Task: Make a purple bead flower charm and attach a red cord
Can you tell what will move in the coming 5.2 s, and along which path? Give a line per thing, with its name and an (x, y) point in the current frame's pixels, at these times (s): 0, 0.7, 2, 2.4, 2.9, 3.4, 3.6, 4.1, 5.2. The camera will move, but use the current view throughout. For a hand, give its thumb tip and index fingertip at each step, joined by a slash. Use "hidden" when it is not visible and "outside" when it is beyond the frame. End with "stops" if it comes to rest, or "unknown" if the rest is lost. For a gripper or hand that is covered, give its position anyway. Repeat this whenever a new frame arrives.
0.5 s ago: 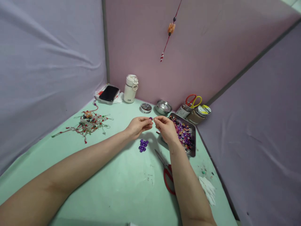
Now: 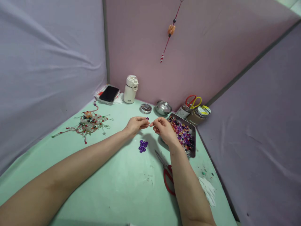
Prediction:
purple bead: (147, 119) (148, 120) (149, 123) (151, 125) (155, 121) (154, 122) (154, 123) (154, 121) (150, 121)
left hand: (150, 120)/(149, 120) (150, 122)/(149, 120) (150, 126)/(151, 125) (153, 127)/(152, 126) (150, 119)/(150, 121) (150, 121)/(150, 120) (149, 121)/(149, 120) (152, 123)/(151, 123) (149, 120)/(147, 120)
right hand: (154, 121)/(155, 123) (158, 121)/(155, 124) (154, 123)/(152, 125) (152, 125)/(149, 123) (155, 122)/(154, 121) (155, 123)/(155, 123) (154, 123)/(154, 123) (154, 122)/(154, 122) (156, 125)/(155, 120)

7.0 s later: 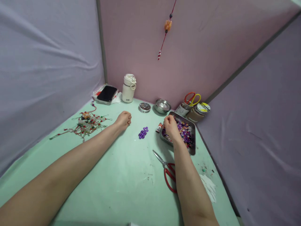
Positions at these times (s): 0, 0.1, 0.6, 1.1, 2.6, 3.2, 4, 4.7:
purple bead cluster on clear thread: (143, 132) (145, 130) (147, 126) (141, 148) (142, 147) (142, 147) (143, 145) (143, 145)
left hand: (133, 116)/(129, 114) (132, 116)/(128, 114) (132, 106)/(129, 105) (136, 126)/(134, 128) (141, 132)/(141, 132) (133, 133)/(134, 133) (139, 127)/(138, 128) (147, 123)/(145, 124)
right hand: (164, 119)/(166, 120) (165, 120)/(166, 121) (172, 117)/(173, 119) (155, 130)/(155, 131) (147, 136)/(148, 135) (151, 142)/(151, 144) (161, 138)/(161, 140) (163, 129)/(163, 132)

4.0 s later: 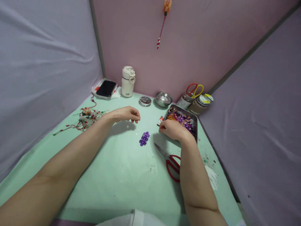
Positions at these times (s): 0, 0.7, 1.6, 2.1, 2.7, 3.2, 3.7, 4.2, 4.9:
left hand: (139, 120)/(139, 121) (147, 117)/(146, 118) (156, 120)/(156, 120) (156, 118)/(155, 119) (156, 118)/(155, 118) (156, 116)/(155, 117) stops
right hand: (162, 131)/(162, 133) (164, 122)/(164, 125) (156, 116)/(156, 120) (156, 115)/(156, 119) (156, 115)/(156, 119) (161, 111)/(162, 115) (183, 109)/(182, 113) (191, 121)/(189, 120) (191, 123)/(189, 122)

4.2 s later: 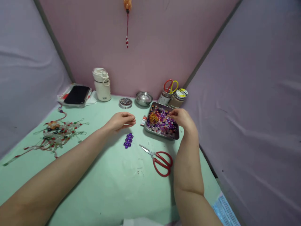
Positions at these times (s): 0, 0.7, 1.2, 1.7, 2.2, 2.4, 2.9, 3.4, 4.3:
purple bead: hidden hidden hidden hidden (150, 106) (142, 108) (141, 109) stops
right hand: (171, 117)/(169, 117) (172, 119)/(170, 118) (168, 119)/(168, 118) (169, 120)/(168, 119) (154, 106)/(151, 104) (143, 109)/(141, 106) (142, 109)/(141, 107) (140, 112)/(139, 110) (141, 111)/(142, 109)

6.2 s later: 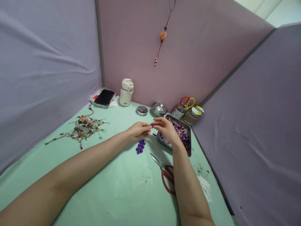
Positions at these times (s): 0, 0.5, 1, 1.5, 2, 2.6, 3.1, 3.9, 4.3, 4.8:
right hand: (153, 126)/(154, 121) (153, 127)/(150, 121) (156, 124)/(155, 124) (153, 121)/(152, 121) (153, 121)/(152, 122) (155, 120)/(154, 122) (155, 121)/(154, 123) (191, 130)/(189, 129) (186, 134)/(187, 133) (175, 120)/(175, 119)

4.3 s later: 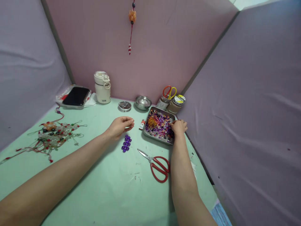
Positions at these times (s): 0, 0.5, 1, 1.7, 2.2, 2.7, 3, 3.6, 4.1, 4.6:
purple bead: hidden (156, 111) (140, 115) (141, 116) (140, 116) (135, 119) (133, 120) (129, 139) stops
right hand: (171, 124)/(171, 123) (157, 112)/(158, 111) (141, 117)/(142, 114) (140, 118)/(141, 115) (139, 118)/(141, 115) (135, 121)/(135, 117) (133, 120)/(135, 119) (138, 117)/(134, 113) (136, 117)/(134, 113) (136, 120)/(136, 118)

